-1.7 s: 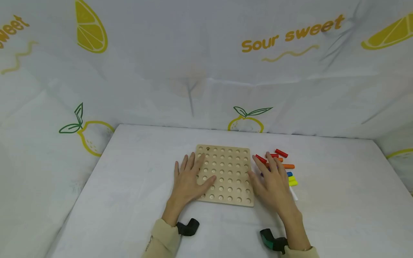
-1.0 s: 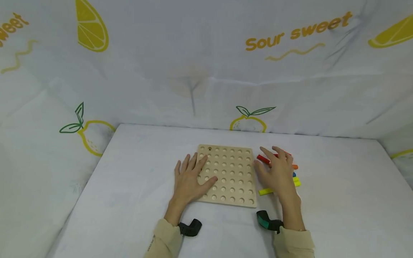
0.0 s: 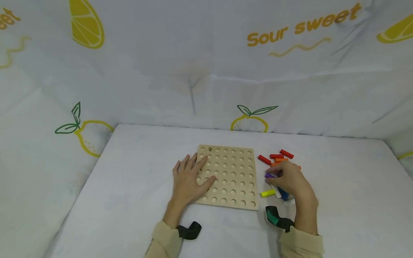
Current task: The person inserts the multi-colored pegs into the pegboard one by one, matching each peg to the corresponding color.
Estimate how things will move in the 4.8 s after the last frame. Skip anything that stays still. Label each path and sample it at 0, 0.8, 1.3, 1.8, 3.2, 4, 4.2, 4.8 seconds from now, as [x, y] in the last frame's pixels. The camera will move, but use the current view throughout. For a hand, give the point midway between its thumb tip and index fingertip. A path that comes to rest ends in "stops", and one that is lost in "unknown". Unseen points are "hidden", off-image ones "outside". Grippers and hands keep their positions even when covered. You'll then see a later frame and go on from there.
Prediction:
purple peg: [270, 176] [256, 157] [240, 144] [236, 147] [234, 149] stops
right hand: [270, 179] [258, 158] [243, 145] [239, 148] [237, 149] [260, 156] [265, 160] [275, 169]

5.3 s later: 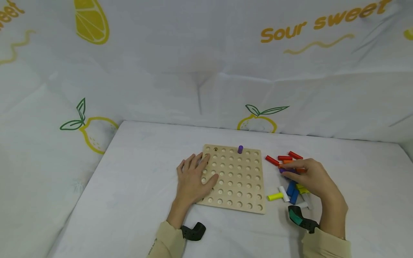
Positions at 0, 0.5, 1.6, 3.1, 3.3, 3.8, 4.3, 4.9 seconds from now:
purple peg: [286, 171] [290, 171] [282, 170] [259, 149] [257, 146] [252, 148] stops
right hand: [287, 173] [286, 173] [280, 172] [263, 150] [260, 147] [256, 148] stops

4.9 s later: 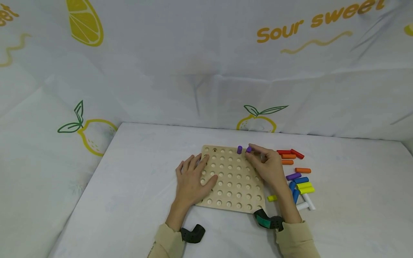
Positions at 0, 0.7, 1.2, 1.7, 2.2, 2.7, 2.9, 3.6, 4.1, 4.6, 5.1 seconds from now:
purple peg: [294, 176] [294, 176] [294, 176] [294, 176] [294, 176] [290, 174] [280, 170] [278, 167] [268, 157] [259, 147] [257, 149]
right hand: [253, 150] [261, 153] [274, 166] [290, 173] [294, 177] [290, 176] [281, 173] [280, 170] [272, 159] [264, 148] [261, 150]

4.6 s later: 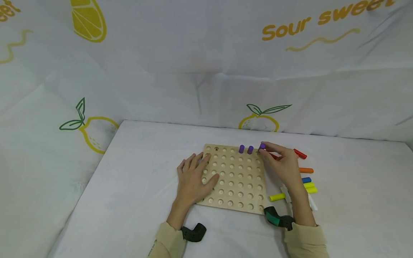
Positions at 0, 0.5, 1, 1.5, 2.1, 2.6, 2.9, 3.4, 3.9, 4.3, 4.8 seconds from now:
right hand: [266, 148] [264, 149] [264, 150] [263, 151] [265, 150] [274, 152] [276, 154] stops

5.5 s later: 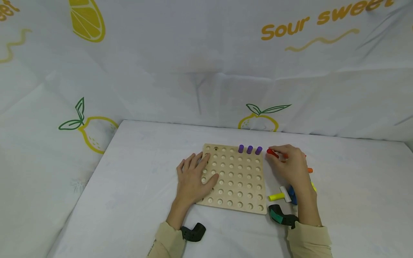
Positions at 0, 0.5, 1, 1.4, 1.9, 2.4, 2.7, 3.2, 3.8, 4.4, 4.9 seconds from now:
red peg: [272, 153] [271, 149] [265, 150] [257, 150] [246, 153] [242, 151] stops
right hand: [274, 152] [273, 150] [268, 152] [259, 153] [249, 156] [245, 155] stops

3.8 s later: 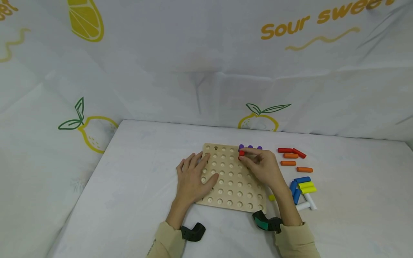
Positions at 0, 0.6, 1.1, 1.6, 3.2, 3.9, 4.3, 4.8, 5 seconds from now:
red peg: [285, 150] [285, 150] [285, 150] [285, 150] [287, 154] [279, 157] [278, 156] stops
right hand: [246, 157] [245, 157] [246, 157] [256, 153] [290, 153] [281, 155] stops

